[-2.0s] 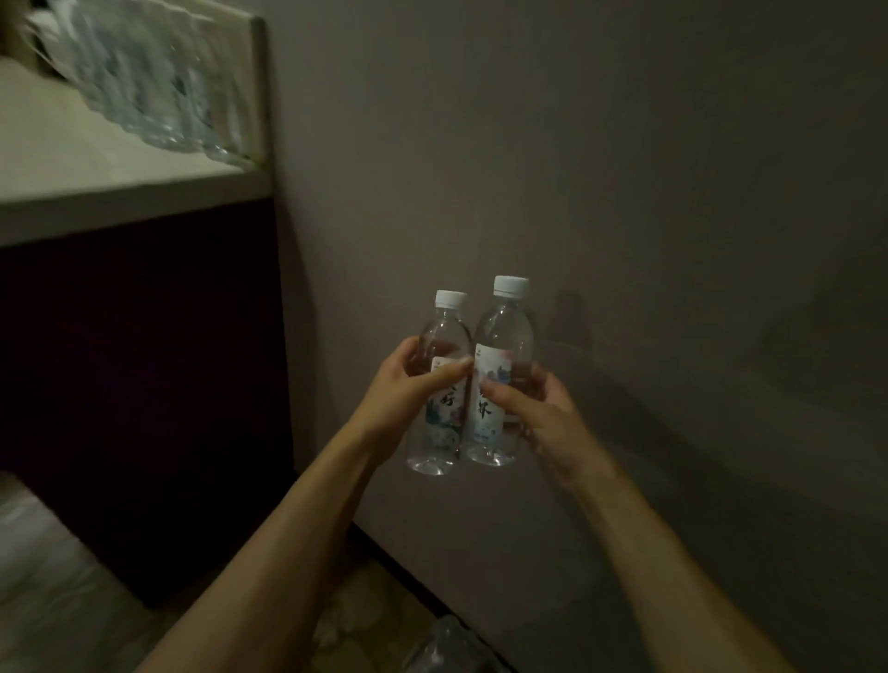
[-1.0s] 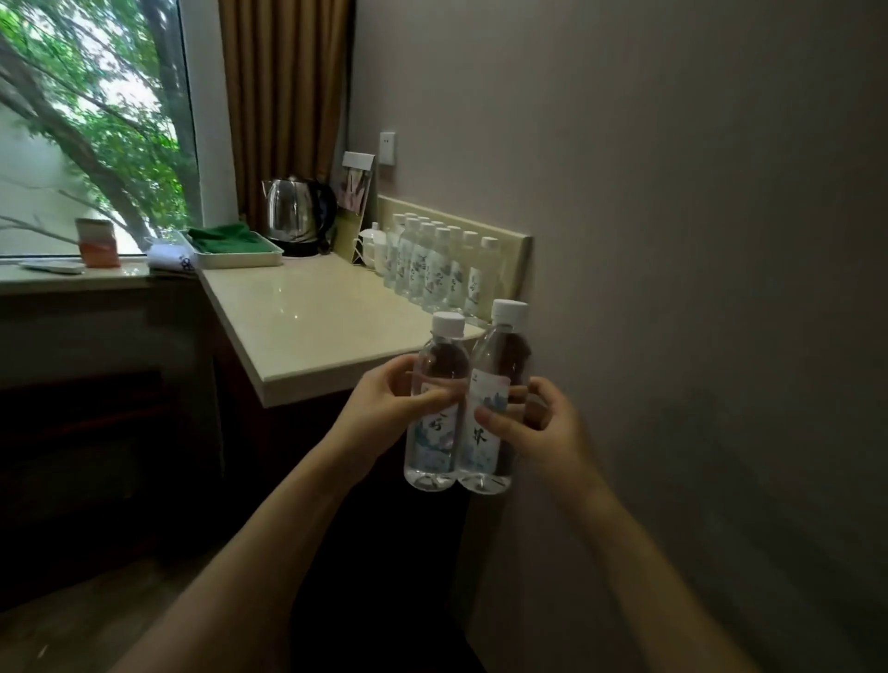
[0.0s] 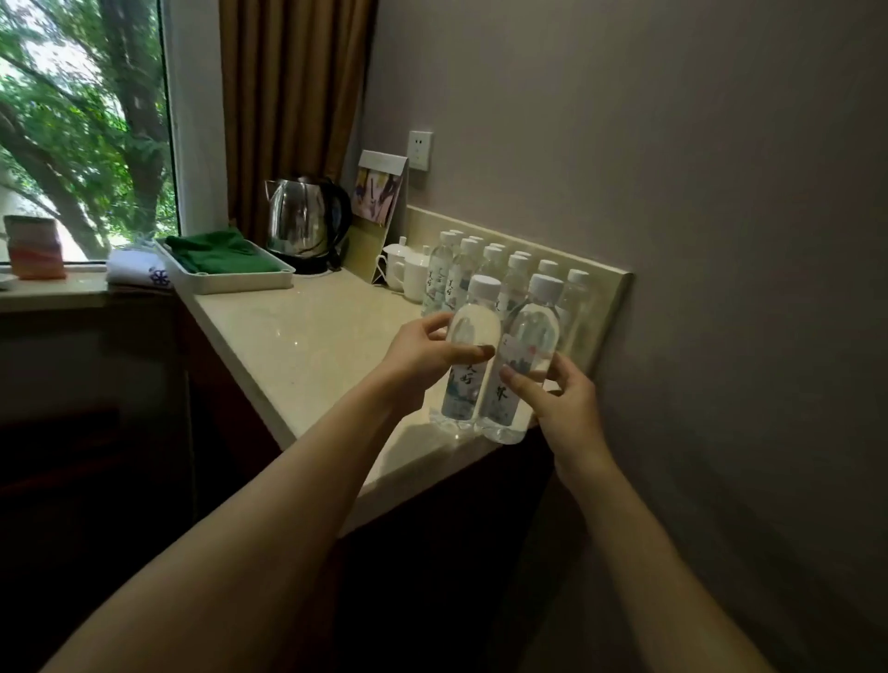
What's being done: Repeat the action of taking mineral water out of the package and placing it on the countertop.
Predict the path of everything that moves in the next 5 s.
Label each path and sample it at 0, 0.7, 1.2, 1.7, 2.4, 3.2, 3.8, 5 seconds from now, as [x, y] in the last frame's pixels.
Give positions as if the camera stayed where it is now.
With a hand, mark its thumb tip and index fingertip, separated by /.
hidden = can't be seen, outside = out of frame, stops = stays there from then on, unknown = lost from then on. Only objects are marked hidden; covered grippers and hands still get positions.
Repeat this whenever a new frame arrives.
clear water bottle with white cap: [468, 357] [469, 313] [475, 316] [480, 308] [480, 306] [453, 293] stops
clear water bottle with white cap: [522, 361] [506, 327] [511, 328] [533, 322] stops
left hand: [488, 358]/[474, 324] [481, 310]/[478, 292] [466, 352]/[462, 329] [475, 340]/[470, 323] [473, 338]/[472, 321] [445, 324]/[445, 310] stops
right hand: [502, 373]/[516, 354] [483, 331]/[510, 320] [481, 344]/[512, 341] [505, 330]/[537, 337] [515, 331]/[548, 339] [505, 334]/[533, 347] [507, 341]/[534, 351] [505, 350]/[534, 351]

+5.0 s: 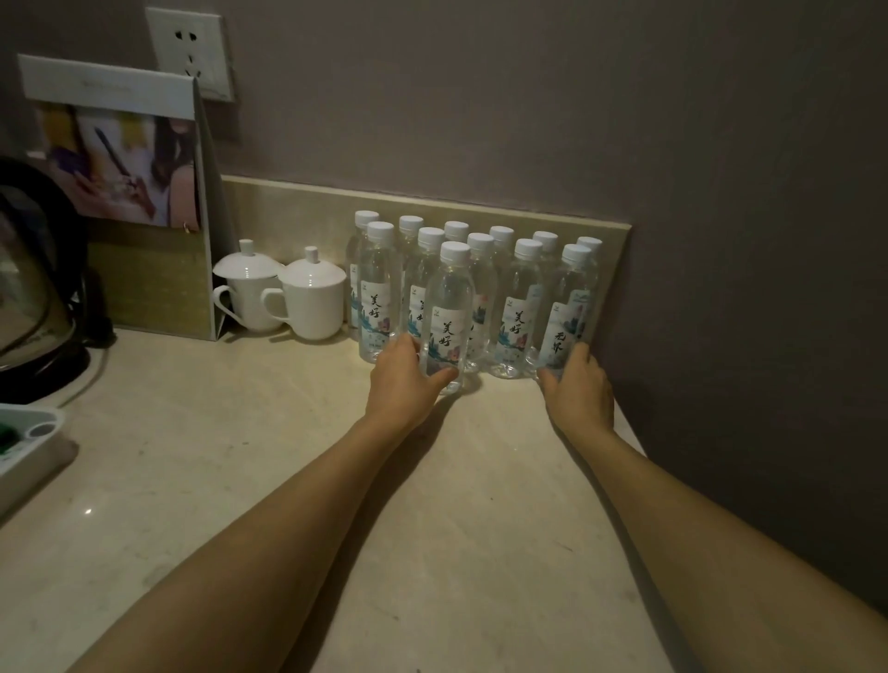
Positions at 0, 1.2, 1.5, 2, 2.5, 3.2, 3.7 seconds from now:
left hand: [456, 370]/[430, 349] [547, 361]/[529, 382] [720, 368]/[686, 382] outside outside outside outside
right hand: [540, 368]/[571, 353] [598, 358]/[619, 343] [759, 362]/[766, 351] outside outside outside outside

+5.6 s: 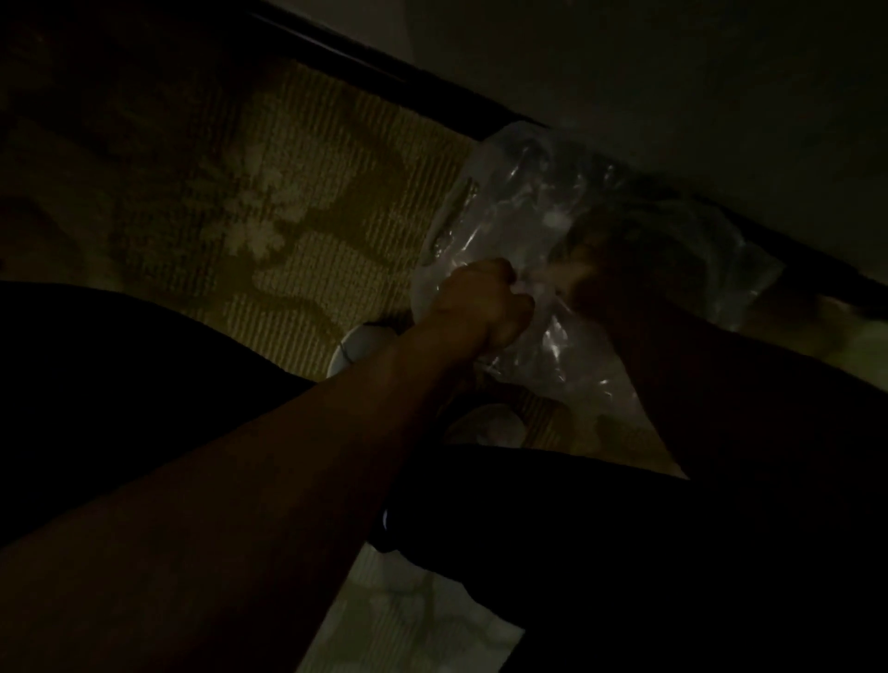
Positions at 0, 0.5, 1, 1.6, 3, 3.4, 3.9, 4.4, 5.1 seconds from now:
clear plastic bottle packaging: [576, 271] [592, 291] hidden hidden hidden hidden hidden hidden hidden
left hand: [529, 288]/[513, 273] [568, 317]/[535, 285] unknown

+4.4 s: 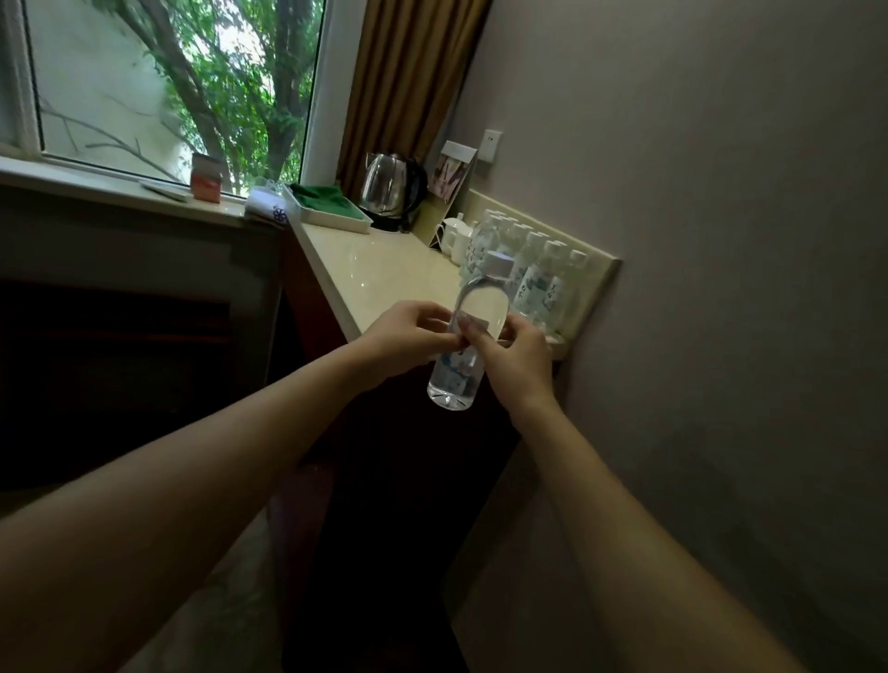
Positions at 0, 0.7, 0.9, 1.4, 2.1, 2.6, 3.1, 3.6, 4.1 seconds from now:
clear water bottle with bluish-white cap: [470, 334] [469, 278] [472, 273] [474, 258] [489, 264] [499, 265] [502, 265] stops
left hand: [465, 339]/[461, 325] [462, 278]/[460, 269] [467, 274]/[466, 267] [467, 255]/[472, 254] [465, 260]/[468, 251] [471, 275]/[476, 269] stops
right hand: [458, 313]/[473, 325] [462, 262]/[472, 273] [465, 260]/[475, 270] [463, 241]/[480, 260] [471, 271]/[497, 280] [481, 274]/[497, 284] [483, 274]/[495, 286] [477, 281]/[496, 290] [478, 282]/[500, 291]

